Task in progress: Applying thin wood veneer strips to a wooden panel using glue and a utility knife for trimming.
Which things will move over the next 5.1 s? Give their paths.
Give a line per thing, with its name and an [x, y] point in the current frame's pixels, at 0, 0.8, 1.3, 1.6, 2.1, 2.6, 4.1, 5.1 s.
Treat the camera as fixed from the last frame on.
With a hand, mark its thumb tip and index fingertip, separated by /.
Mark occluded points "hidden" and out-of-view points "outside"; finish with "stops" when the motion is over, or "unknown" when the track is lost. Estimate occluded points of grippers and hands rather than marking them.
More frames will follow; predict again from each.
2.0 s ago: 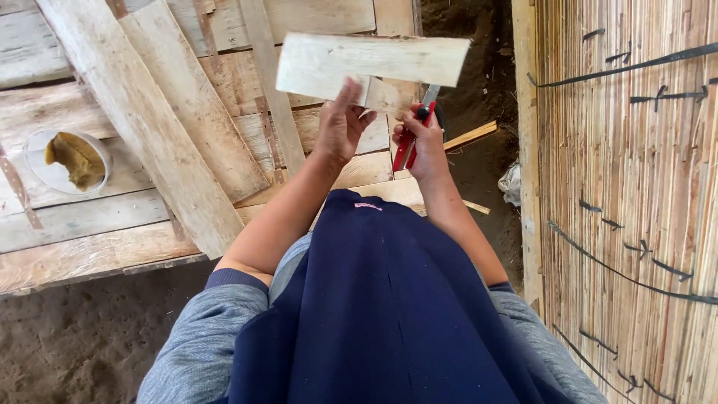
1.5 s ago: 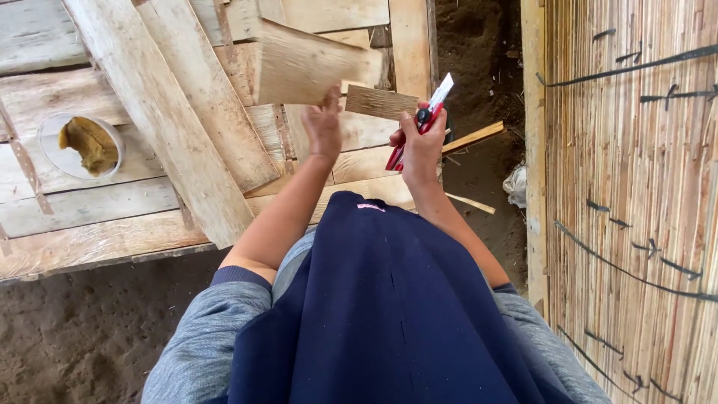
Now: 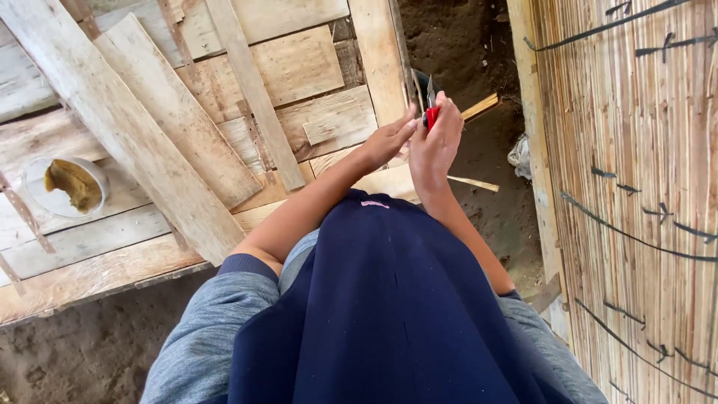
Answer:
red utility knife: [432, 114] [372, 104] [384, 72] [382, 63] [374, 65] [366, 66] [309, 125] [285, 168]
short wide veneer piece: [403, 58] [413, 69] [419, 76] [419, 76] hidden hidden hidden hidden
small rectangular veneer patch: [334, 125] [348, 104] [355, 63] stops
long wide veneer strip: [118, 121] [118, 121] [118, 121] [118, 121] [118, 121] [118, 121] [118, 121] [178, 150]
medium-length wide veneer strip: [179, 112] [179, 112] [179, 112] [179, 112] [179, 112] [179, 112] [179, 112] [214, 120]
left hand: [420, 120]/[418, 108] [334, 111]/[331, 82] [342, 102]/[338, 69] [342, 100]/[344, 65] [350, 99]/[343, 65] [351, 97]/[345, 64] [292, 118]/[293, 91] [250, 161]/[195, 158]
right hand: [420, 116]/[432, 103] [369, 112]/[376, 104] [370, 94]/[372, 88] [371, 91]/[373, 83] [372, 93]/[377, 82] [366, 93]/[370, 74] [319, 138]/[325, 121] [288, 156]/[283, 129]

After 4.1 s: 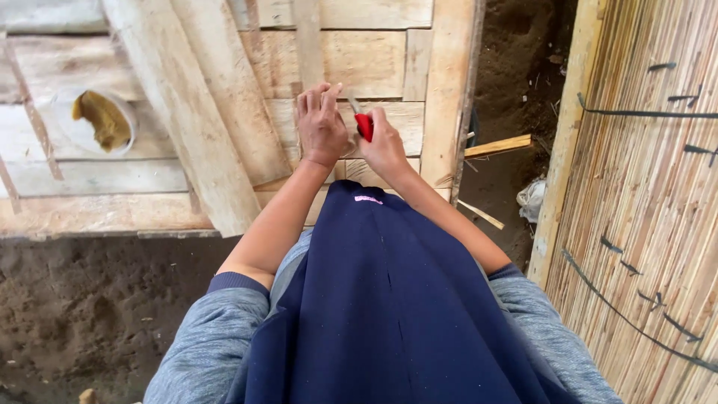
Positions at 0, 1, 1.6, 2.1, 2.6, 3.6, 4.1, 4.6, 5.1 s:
red utility knife: [365, 126] [326, 161] [313, 178] [296, 202] [258, 252] stops
long wide veneer strip: [179, 101] [214, 115] [241, 110] [240, 119] [239, 102] outside outside outside outside
medium-length wide veneer strip: [233, 84] [266, 90] [268, 67] [256, 66] hidden hidden [406, 6] outside outside
left hand: [335, 109]/[345, 84] [278, 139]/[226, 122] [284, 144]/[252, 132] [265, 137]/[267, 137] [251, 108]/[237, 88] [256, 48]/[268, 49] [244, 1]/[255, 11] outside outside
right hand: [355, 136]/[365, 121] [317, 145]/[319, 117] [295, 154]/[308, 122] [296, 141]/[298, 121] [302, 110]/[298, 94] [349, 27]/[357, 40] outside outside outside

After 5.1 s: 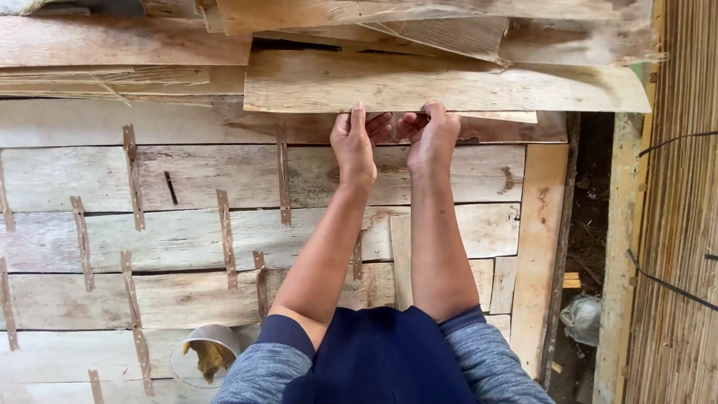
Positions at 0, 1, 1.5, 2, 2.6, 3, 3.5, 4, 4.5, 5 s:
long wide veneer strip: [447, 85] [455, 60] [449, 62] [445, 59] [523, 77] hidden hidden hidden hidden hidden
medium-length wide veneer strip: [488, 117] [499, 89] [498, 96] [503, 94] hidden hidden hidden hidden hidden hidden
left hand: [356, 104]/[364, 116] [362, 82]/[367, 88] [362, 84]/[367, 93] [357, 80]/[372, 102] [385, 212]/[387, 196] [348, 324]/[350, 307] outside outside outside outside
right hand: [430, 103]/[437, 108] [439, 81]/[446, 80] [456, 84]/[464, 90] [464, 85]/[456, 98] [385, 200]/[384, 190] [343, 311]/[338, 308] outside outside outside outside/[364, 399]

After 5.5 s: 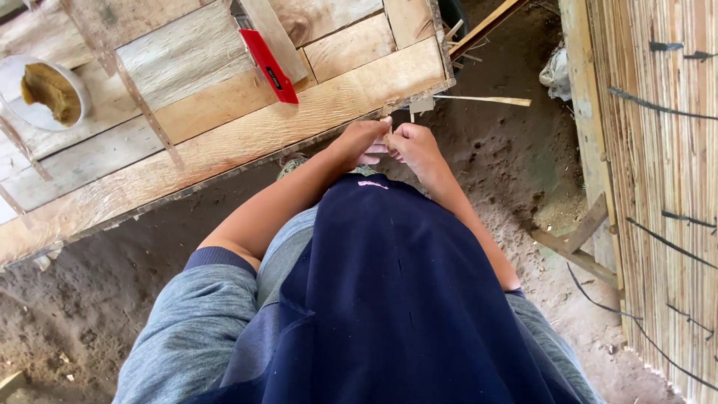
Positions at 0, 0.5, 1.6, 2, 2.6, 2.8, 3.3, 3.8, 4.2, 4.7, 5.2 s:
clear plastic tub with yellow sponge: [42, 94] [42, 94] [339, 96] [316, 100] stops
perforated brown tape strip: [388, 139] [372, 82] [298, 102] [336, 133] [291, 119] [289, 109] [288, 114] [292, 108] [295, 106] [294, 106] [261, 192]
left hand: [389, 124]/[388, 127] [368, 83]/[378, 81] [305, 115]/[310, 97] [343, 127]/[344, 103] [308, 138]/[304, 117] [285, 150]/[296, 127] [288, 147]/[297, 147] [289, 142]/[285, 119] [286, 150]/[278, 141] [281, 142]/[280, 138] [249, 167]/[242, 151]
right hand: [385, 141]/[390, 147] [402, 99]/[395, 107] [365, 96]/[357, 77] [321, 104]/[327, 107] [281, 111]/[284, 109] [282, 93]/[279, 92] [283, 98]/[278, 98] [284, 88]/[279, 90] [325, 40]/[336, 11] [328, 143]/[295, 118] [343, 122]/[298, 104]

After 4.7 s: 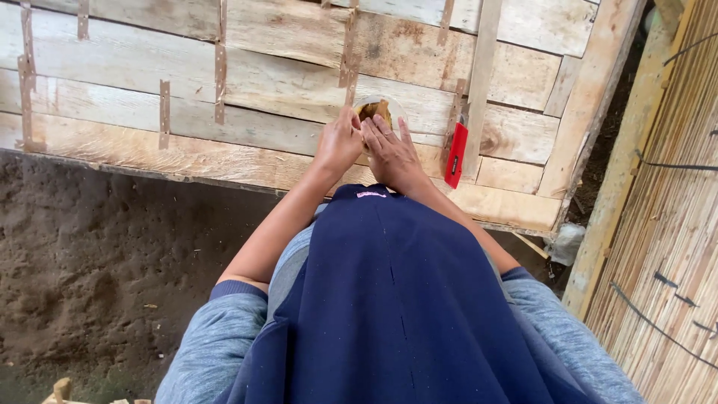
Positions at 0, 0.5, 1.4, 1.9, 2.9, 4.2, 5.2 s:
perforated brown tape strip: [375, 112] [348, 156] [395, 114] [429, 106] [489, 64] [485, 59] [484, 59]
left hand: [356, 133]/[356, 129] [353, 131]/[357, 115] [377, 114]/[395, 87] [376, 137]/[405, 92] [497, 23]/[499, 23] [498, 14]/[496, 18] [485, 17]/[498, 20]
right hand: [374, 157]/[364, 123] [412, 144]/[391, 111] [402, 128]/[403, 130] [439, 123]/[439, 129] [485, 102]/[478, 107] [473, 95]/[472, 103] [475, 96]/[474, 104]

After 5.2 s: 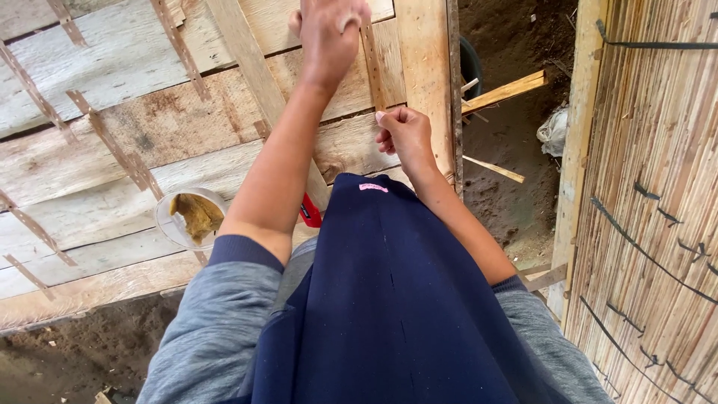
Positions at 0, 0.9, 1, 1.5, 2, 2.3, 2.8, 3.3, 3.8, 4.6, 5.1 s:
perforated brown tape strip: [374, 70] [390, 73] stops
left hand: [353, 19]/[368, 18] [390, 94]/[360, 17] [389, 101]/[357, 25] [390, 114]/[361, 38] [390, 113]/[368, 28] [384, 73]/[377, 33] [375, 80]/[356, 30] [389, 94]/[355, 32] [382, 65]/[373, 25] [369, 82]/[370, 60] [359, 164]/[356, 144]
right hand: [381, 115]/[382, 126] [403, 90]/[430, 58] [382, 85]/[420, 33] [379, 58]/outside [375, 44]/outside [373, 86]/[416, 20] [384, 121]/[425, 67] [375, 45]/outside [365, 64]/outside [400, 143]/[402, 129] [359, 156]/[354, 137]

